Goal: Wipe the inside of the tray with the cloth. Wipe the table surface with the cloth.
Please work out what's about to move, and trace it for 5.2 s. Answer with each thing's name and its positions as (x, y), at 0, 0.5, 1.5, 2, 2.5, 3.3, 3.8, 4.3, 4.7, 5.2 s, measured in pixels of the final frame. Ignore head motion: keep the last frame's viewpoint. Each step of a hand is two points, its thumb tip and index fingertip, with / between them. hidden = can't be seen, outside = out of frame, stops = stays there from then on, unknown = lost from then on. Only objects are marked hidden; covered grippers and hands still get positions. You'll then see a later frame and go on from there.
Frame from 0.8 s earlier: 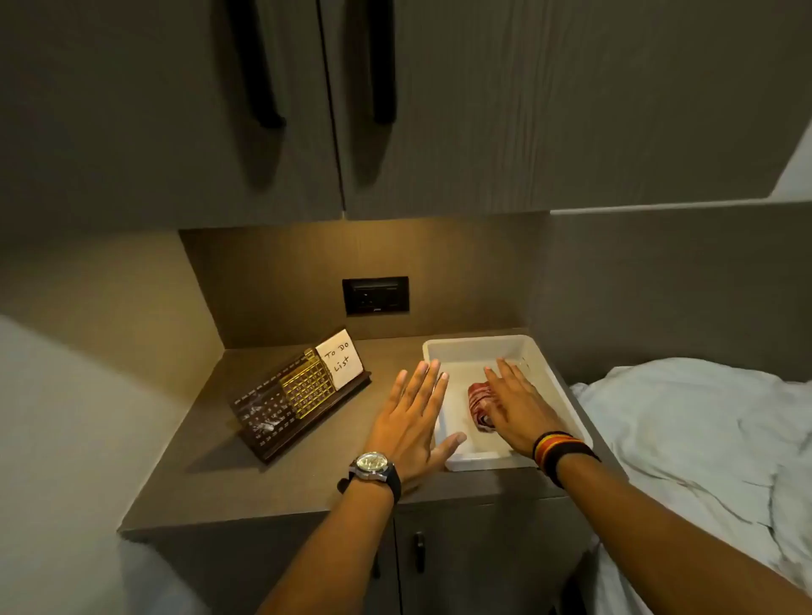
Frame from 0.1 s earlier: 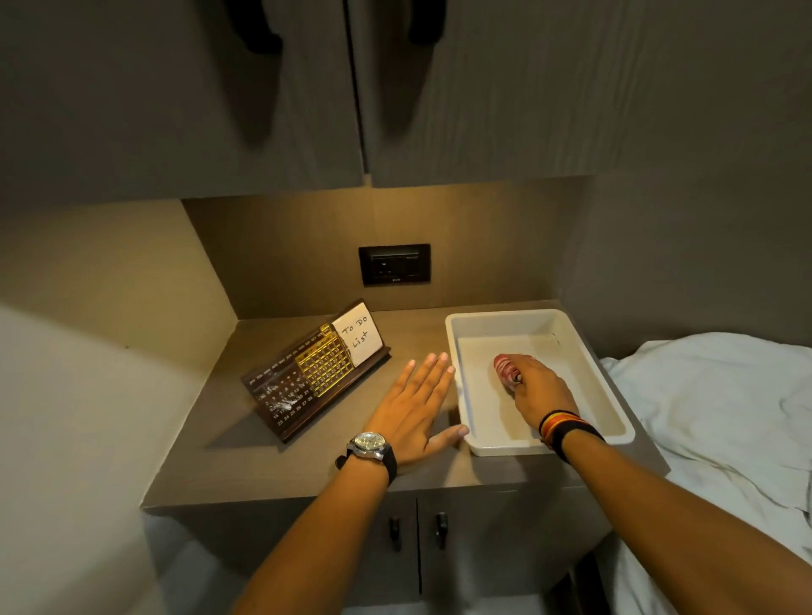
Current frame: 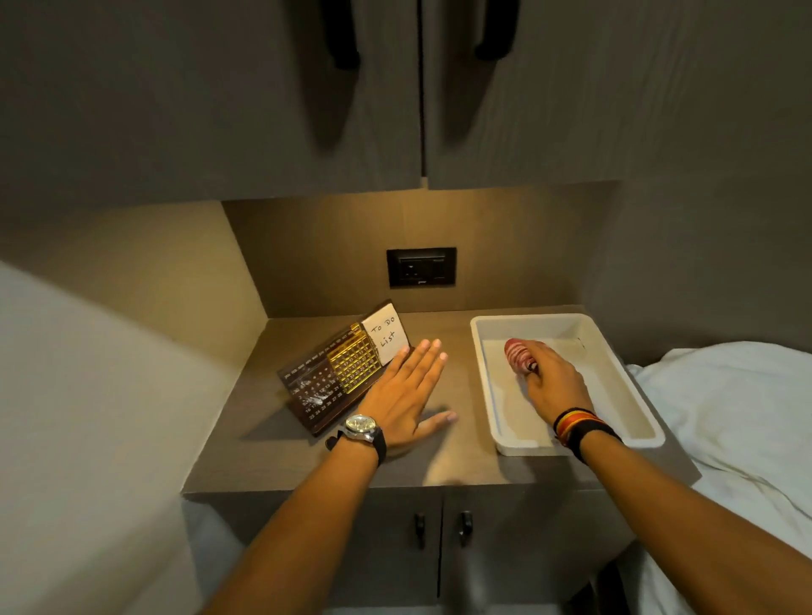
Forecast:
red and white striped cloth: (519, 355) (375, 347) (361, 379) (371, 392) (382, 409) (377, 399) (397, 393) (381, 369) (385, 398) (397, 409)
brown desk calendar with to-do list note: (346, 366) (346, 366) (379, 354) (380, 356) (389, 359) (392, 356) (396, 357) (395, 351) (396, 356) (399, 359)
left hand: (454, 409)/(442, 352) (320, 393)/(314, 319) (358, 423)/(350, 337) (366, 427)/(354, 338) (380, 428)/(363, 333) (381, 421)/(364, 336) (384, 429)/(367, 334) stops
right hand: (524, 369)/(524, 343) (382, 372)/(384, 333) (356, 401)/(364, 362) (370, 412)/(374, 376) (379, 430)/(384, 397) (378, 422)/(373, 393) (401, 407)/(400, 382) (392, 382)/(378, 357) (394, 419)/(386, 388) (405, 429)/(395, 399)

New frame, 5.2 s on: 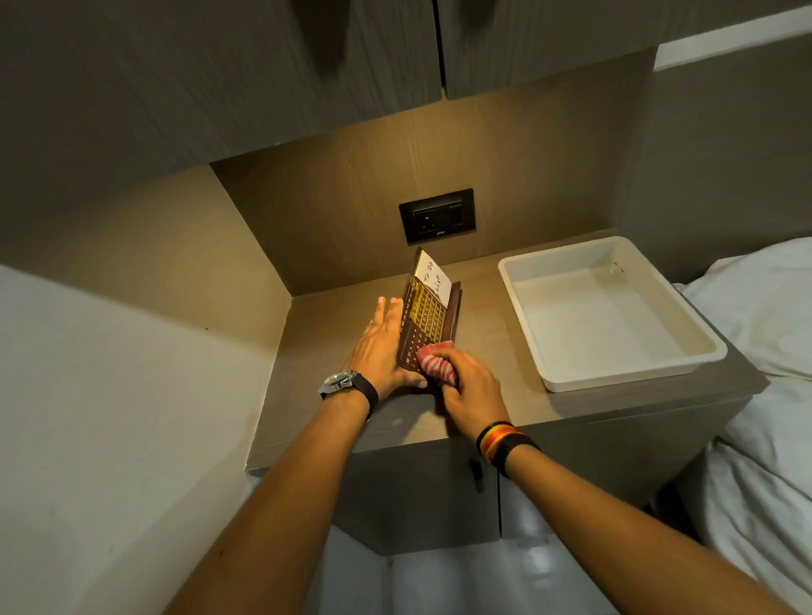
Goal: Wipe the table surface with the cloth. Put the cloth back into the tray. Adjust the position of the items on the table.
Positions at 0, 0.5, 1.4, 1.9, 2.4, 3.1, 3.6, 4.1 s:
red and white striped cloth: (436, 363) (439, 341) (515, 280) (567, 300) (556, 327) (574, 321) (588, 317) (588, 317)
brown desk calendar with to-do list note: (429, 313) (428, 312) (433, 321) (433, 321) (433, 321) (432, 318) (412, 306) (411, 321)
left hand: (430, 381)/(394, 296) (430, 380)/(393, 297) (457, 334)/(427, 260) (543, 328)/(513, 289) (547, 333)/(519, 296) (454, 368)/(402, 368) (370, 326)/(353, 327) (358, 325)/(340, 321)
right hand: (447, 381)/(433, 353) (445, 366)/(438, 346) (507, 296)/(512, 269) (576, 312)/(568, 292) (568, 319)/(561, 291) (447, 266)/(440, 260) (470, 277)/(460, 269) (478, 307)/(475, 293)

